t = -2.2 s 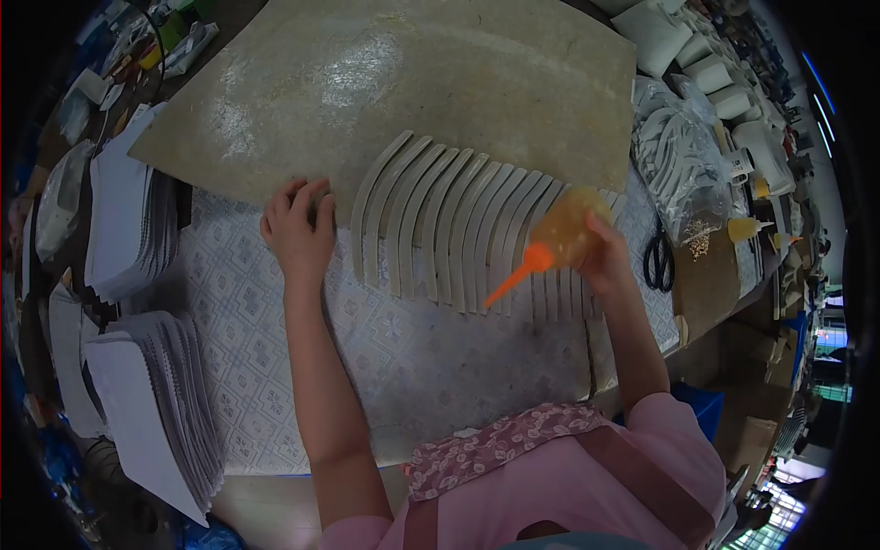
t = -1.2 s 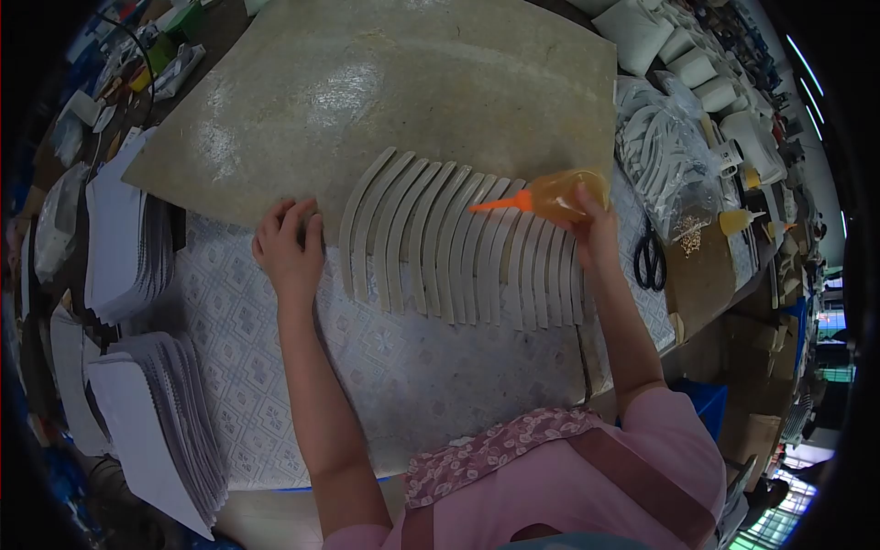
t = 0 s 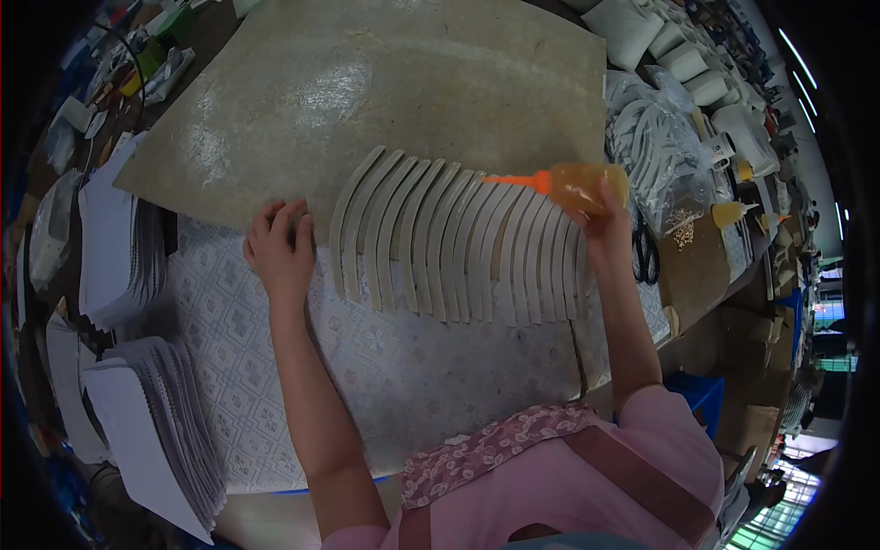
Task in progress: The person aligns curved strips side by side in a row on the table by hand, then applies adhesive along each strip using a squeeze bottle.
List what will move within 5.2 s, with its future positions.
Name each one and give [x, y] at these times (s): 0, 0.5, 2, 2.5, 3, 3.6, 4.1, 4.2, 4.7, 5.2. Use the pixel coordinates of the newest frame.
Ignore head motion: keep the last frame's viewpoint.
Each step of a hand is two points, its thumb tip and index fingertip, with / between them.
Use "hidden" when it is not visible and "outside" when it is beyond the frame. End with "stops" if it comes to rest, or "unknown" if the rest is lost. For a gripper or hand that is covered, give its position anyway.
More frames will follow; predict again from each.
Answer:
glue squeeze bottle with orange nozzle: [582, 188] [581, 185] [599, 195] [597, 191] [567, 212] [549, 251] [611, 199] [611, 198] [589, 205] [563, 234]
right hand: [604, 181]/[593, 174] [598, 177]/[601, 172] [620, 191]/[610, 183] [614, 185]/[615, 182] [586, 199]/[578, 193] [562, 239]/[550, 227] [632, 197]/[626, 191] [631, 196]/[626, 190] [606, 193]/[601, 190] [575, 221]/[565, 210]

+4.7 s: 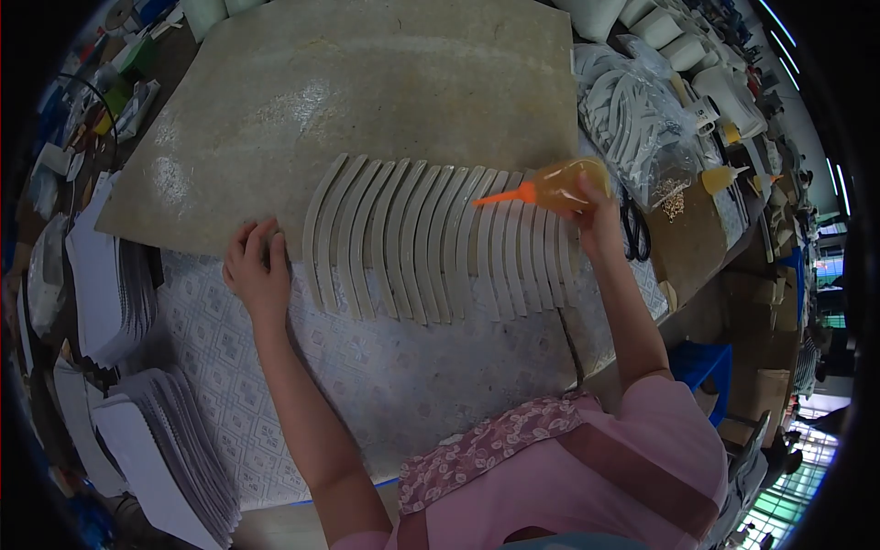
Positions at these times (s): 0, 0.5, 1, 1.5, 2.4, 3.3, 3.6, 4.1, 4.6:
glue squeeze bottle with orange nozzle: [565, 187] [539, 221] [545, 253] [600, 178] [566, 204] [562, 255] [609, 269] [645, 218] [606, 177]
right hand: [582, 173]/[577, 170] [550, 206]/[540, 196] [565, 227]/[542, 218] [619, 174]/[616, 168] [580, 188]/[570, 180] [577, 239]/[559, 225] [638, 252]/[599, 235] [670, 223]/[654, 204] [624, 173]/[622, 161]

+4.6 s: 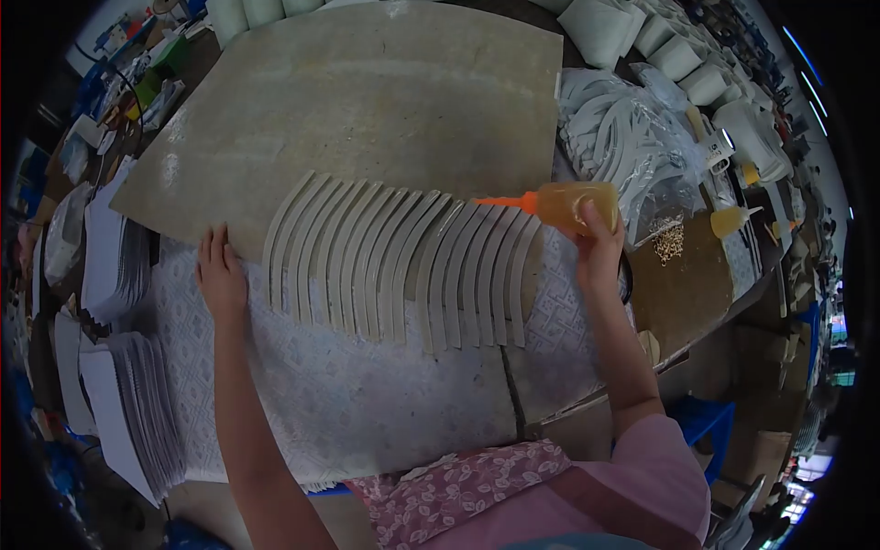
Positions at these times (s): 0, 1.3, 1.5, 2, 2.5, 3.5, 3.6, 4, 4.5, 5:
glue squeeze bottle with orange nozzle: [571, 206] [528, 244] [525, 260] [524, 293] [584, 211] [547, 242] [543, 249] [534, 274] [571, 257] [595, 210]
right hand: [589, 202]/[594, 190] [545, 233]/[542, 219] [538, 250]/[536, 231] [541, 275]/[527, 258] [603, 207]/[606, 197] [562, 227]/[557, 218] [558, 234]/[551, 223] [545, 261]/[540, 244] [597, 240]/[575, 231] [614, 205]/[614, 199]

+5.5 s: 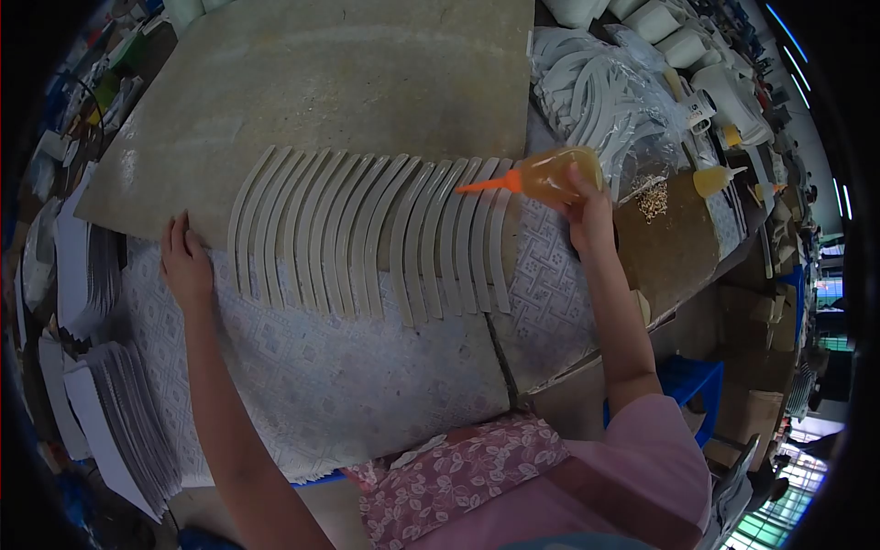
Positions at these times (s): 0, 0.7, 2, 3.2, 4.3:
glue squeeze bottle with orange nozzle: [554, 176] [530, 224] [588, 167] [539, 232] [596, 175]
right hand: [575, 165]/[568, 159] [542, 208]/[530, 196] [606, 160]/[607, 156] [552, 215]/[540, 205] [615, 168]/[614, 163]

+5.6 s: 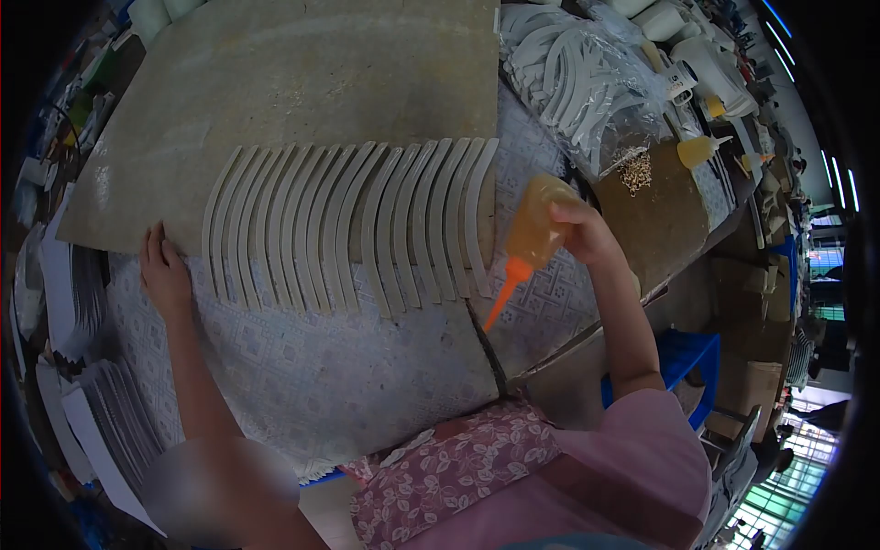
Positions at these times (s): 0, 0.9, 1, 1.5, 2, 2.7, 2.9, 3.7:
glue squeeze bottle with orange nozzle: [538, 227] [582, 150] [574, 153] [553, 180] [546, 206] [672, 218] [683, 224] [663, 216]
right hand: [557, 203]/[538, 192] [600, 139]/[598, 135] [592, 141]/[587, 137] [565, 164]/[552, 157] [556, 193]/[544, 183] [679, 227]/[650, 197] [690, 233]/[669, 206] [525, 102]/[514, 106]

